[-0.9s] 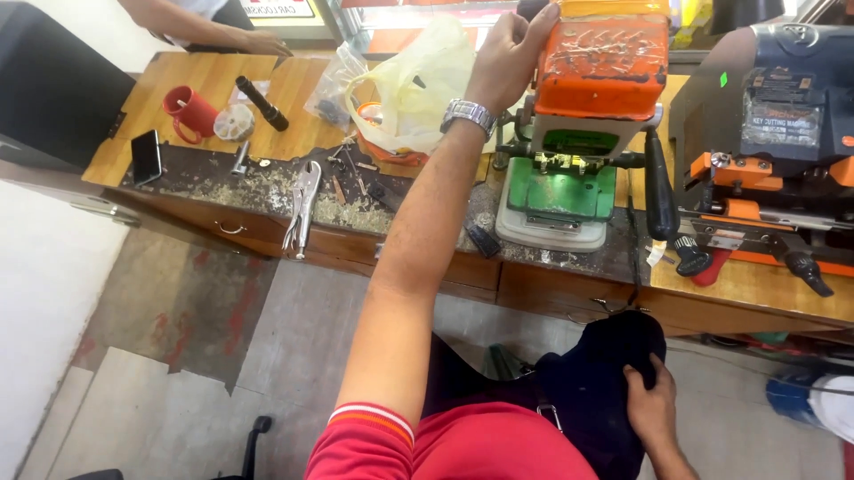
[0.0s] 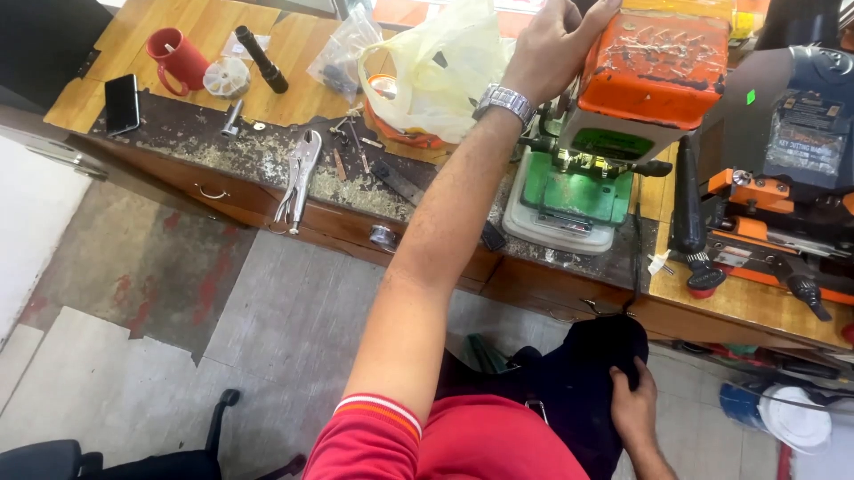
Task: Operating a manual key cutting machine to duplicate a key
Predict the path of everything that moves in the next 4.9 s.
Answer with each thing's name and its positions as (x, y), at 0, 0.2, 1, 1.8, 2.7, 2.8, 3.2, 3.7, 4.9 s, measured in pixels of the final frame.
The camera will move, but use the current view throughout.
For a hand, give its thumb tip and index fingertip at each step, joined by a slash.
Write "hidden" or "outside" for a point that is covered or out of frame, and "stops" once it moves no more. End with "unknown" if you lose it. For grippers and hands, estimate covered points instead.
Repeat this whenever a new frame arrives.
left hand: (612, 7)/(570, 41) (610, 8)/(572, 40) (612, 6)/(570, 41) (608, 5)/(574, 36) outside/(584, 21) outside/(595, 31) (577, 41)/(555, 54) (627, 18)/(600, 46) (638, 12)/(584, 50)
right hand: (617, 368)/(636, 359) (618, 369)/(637, 361) (619, 371)/(639, 362) (616, 370)/(635, 360) (697, 347)/(683, 319) (768, 311)/(744, 288) (697, 131)/(691, 116) (626, 120)/(623, 111) (639, 123)/(632, 108)

